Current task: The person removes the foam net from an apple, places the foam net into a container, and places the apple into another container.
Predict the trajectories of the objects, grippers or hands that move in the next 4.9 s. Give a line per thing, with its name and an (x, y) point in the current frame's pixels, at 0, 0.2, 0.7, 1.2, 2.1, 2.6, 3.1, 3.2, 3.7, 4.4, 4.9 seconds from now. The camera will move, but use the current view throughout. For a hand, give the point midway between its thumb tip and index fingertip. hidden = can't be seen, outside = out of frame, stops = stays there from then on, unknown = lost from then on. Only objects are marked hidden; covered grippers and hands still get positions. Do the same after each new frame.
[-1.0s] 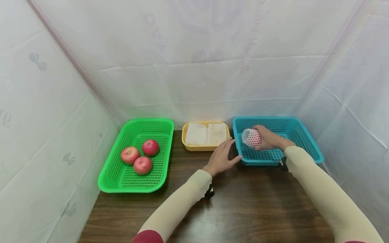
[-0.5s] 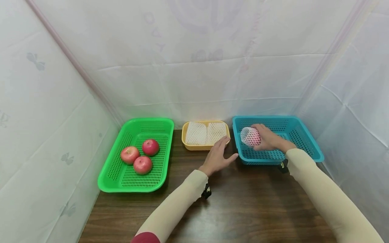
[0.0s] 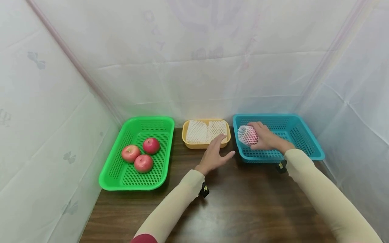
red apple: (250, 136) (249, 136) (243, 136) (233, 137) (220, 140) (213, 142) (210, 144) (209, 145) (206, 149) (204, 157) (202, 160)
white foam net: (247, 135) (246, 135) (240, 136) (230, 137) (217, 140) (211, 142) (208, 144) (207, 145) (204, 150) (202, 157) (201, 160)
left hand: (226, 144) (222, 143) (214, 142) (207, 142) (196, 144) (191, 145) (187, 147) (187, 147) (185, 148) stops
right hand: (244, 136) (242, 136) (235, 137) (227, 137) (213, 140) (206, 143) (203, 145) (203, 146) (200, 150) (198, 157) (196, 161)

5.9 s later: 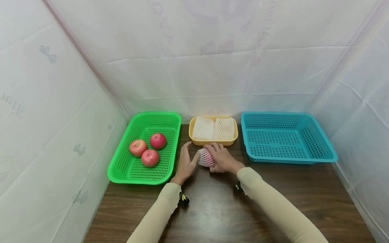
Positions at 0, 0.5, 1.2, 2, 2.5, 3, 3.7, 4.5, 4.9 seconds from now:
white foam net: (206, 157) (205, 156) (205, 155) (207, 152) (209, 152) (212, 153) (215, 154) (215, 155) (212, 155)
left hand: (190, 147) (190, 147) (189, 148) (190, 151) (193, 151) (199, 151) (205, 153) (203, 155) (200, 156)
right hand: (202, 158) (201, 157) (201, 156) (206, 152) (208, 151) (212, 153) (216, 156) (213, 155) (210, 155)

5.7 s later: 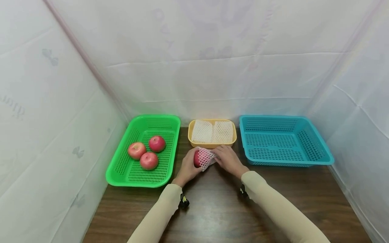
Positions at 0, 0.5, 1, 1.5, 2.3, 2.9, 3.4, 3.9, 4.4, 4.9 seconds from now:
red apple: (201, 159) (197, 159) (194, 161) stops
white foam net: (206, 158) (204, 158) (204, 156) (205, 154) (211, 137) (215, 124) (220, 127) (220, 129) stops
left hand: (196, 158) (193, 159) (190, 160) stops
right hand: (208, 155) (207, 154) (207, 151) (207, 149) (211, 133) (216, 126) (217, 127) (218, 133) (218, 134) (211, 136)

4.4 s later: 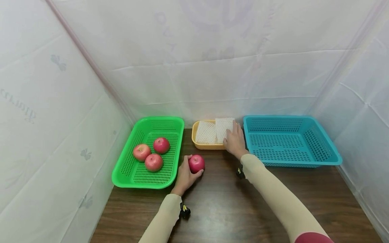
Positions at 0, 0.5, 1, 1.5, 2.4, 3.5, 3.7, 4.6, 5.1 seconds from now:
red apple: (196, 163) (196, 163) (197, 163) (196, 162) (195, 153) (179, 139) (175, 138) (162, 138) (161, 142)
left hand: (192, 163) (192, 163) (193, 164) (194, 163) (192, 154) (176, 139) (171, 137) (158, 137) (157, 141)
right hand: (222, 134) (215, 137) (214, 137) (214, 139) (207, 145) (189, 150) (184, 150) (170, 154) (169, 155)

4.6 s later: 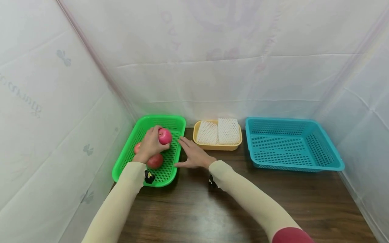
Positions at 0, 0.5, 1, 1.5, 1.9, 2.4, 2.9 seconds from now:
red apple: (164, 137) (163, 141) (166, 146) (168, 148) (169, 149) (170, 150) hidden
left hand: (160, 136) (159, 140) (163, 146) (166, 148) stops

